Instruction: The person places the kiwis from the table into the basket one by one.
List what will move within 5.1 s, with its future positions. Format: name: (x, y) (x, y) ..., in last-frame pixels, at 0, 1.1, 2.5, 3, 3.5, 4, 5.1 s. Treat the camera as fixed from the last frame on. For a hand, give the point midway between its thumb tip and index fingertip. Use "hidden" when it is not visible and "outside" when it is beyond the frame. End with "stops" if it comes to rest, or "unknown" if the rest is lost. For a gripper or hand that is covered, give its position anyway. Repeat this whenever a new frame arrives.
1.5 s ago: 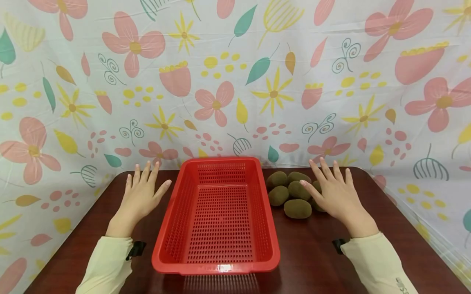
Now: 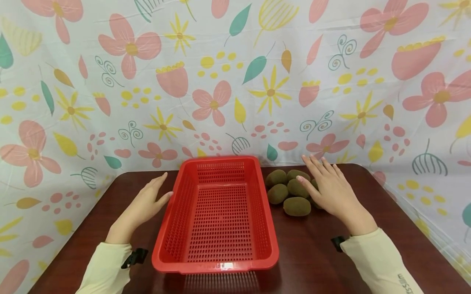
brown kiwi: (297, 207) (297, 207) (297, 207) (294, 206) (295, 207) (293, 207) (288, 188)
left hand: (176, 184) (180, 195) stops
right hand: (308, 167) (306, 173) (298, 201) (297, 205) (299, 207) (297, 206) (293, 187)

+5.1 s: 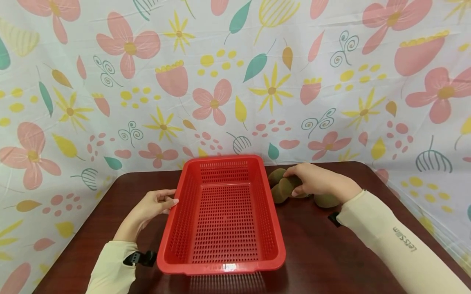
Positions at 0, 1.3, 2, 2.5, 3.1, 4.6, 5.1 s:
brown kiwi: (291, 187) (229, 175) (203, 213) (200, 234) (201, 246) stops
right hand: (295, 186) (231, 175) (206, 216) (204, 236) (206, 243) (201, 233) (210, 211)

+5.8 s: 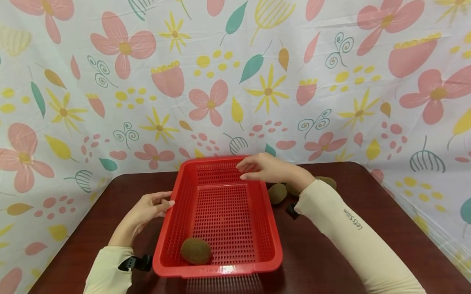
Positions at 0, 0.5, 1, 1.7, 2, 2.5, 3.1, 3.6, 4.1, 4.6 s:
brown kiwi: (293, 191) (293, 191) (293, 191) (296, 187) (296, 187) (296, 186) (293, 176) (286, 167) (271, 161) (244, 158)
right hand: (246, 174) (277, 167) (297, 177) (302, 184) (302, 185) (302, 183) (300, 174) (293, 164) (278, 156) (249, 155)

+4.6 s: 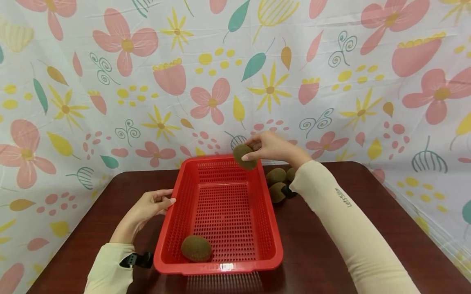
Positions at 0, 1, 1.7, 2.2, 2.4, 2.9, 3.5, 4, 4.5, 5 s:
brown kiwi: (245, 157) (205, 189) (201, 215) (202, 221) (203, 221) (203, 218) stops
right hand: (250, 154) (208, 190) (207, 217) (208, 219) (208, 219) (211, 217) (208, 207) (217, 193) (245, 176) (276, 177)

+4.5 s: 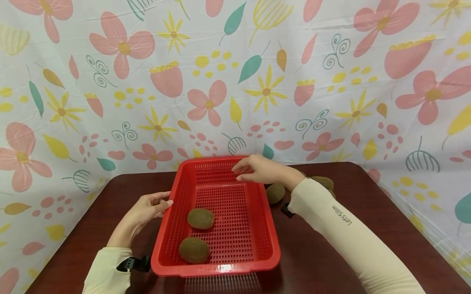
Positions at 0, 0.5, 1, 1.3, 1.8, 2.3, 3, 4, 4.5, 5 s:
brown kiwi: (275, 194) (275, 194) (275, 194) (274, 194) (273, 195) (273, 194) (278, 180) (268, 158) (242, 151) (218, 157)
right hand: (242, 177) (273, 178) (280, 191) (280, 194) (280, 194) (280, 192) (285, 179) (276, 154) (250, 148) (222, 155)

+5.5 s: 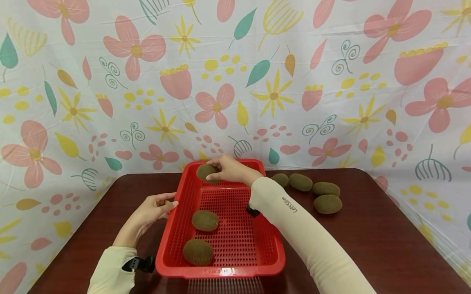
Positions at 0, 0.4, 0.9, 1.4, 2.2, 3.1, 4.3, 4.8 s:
brown kiwi: (210, 174) (208, 186) (209, 198) (208, 204) (207, 208) stops
right hand: (213, 173) (210, 187) (212, 198) (211, 203) (209, 205) (211, 195) (304, 179) (329, 195)

